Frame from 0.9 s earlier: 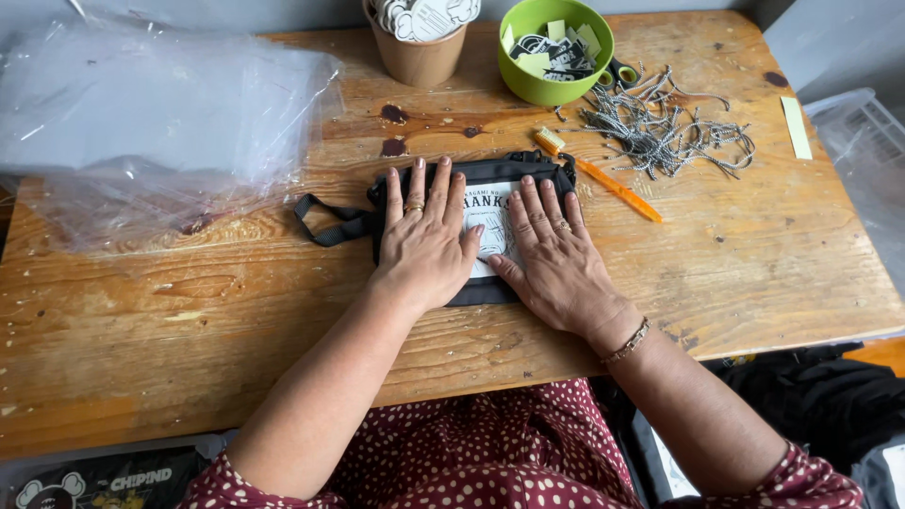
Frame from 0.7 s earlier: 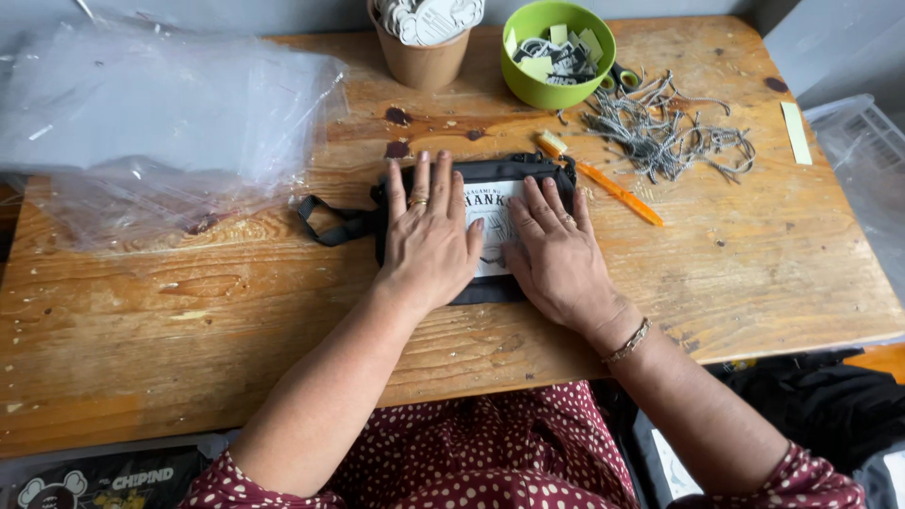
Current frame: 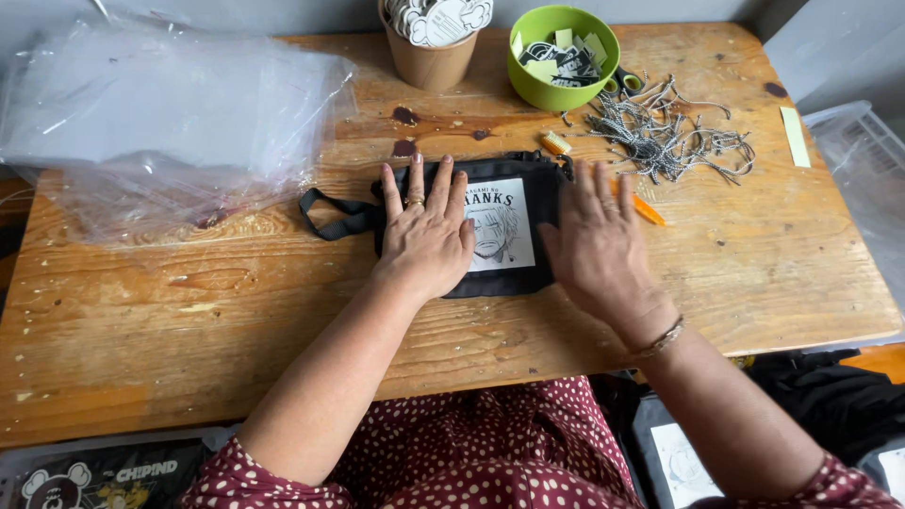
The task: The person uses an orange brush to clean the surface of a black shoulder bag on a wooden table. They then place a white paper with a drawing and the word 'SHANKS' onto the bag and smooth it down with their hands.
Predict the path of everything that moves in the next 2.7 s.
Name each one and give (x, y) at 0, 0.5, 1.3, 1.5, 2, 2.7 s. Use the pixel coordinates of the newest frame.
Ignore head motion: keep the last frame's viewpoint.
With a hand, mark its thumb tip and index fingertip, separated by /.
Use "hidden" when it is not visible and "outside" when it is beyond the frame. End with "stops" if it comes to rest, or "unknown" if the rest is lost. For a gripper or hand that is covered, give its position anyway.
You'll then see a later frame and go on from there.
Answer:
right hand: (532, 238)/(552, 183) (532, 243)/(560, 186) (483, 241)/(507, 185) (470, 230)/(487, 183) (445, 256)/(469, 189) (504, 215)/(530, 160)

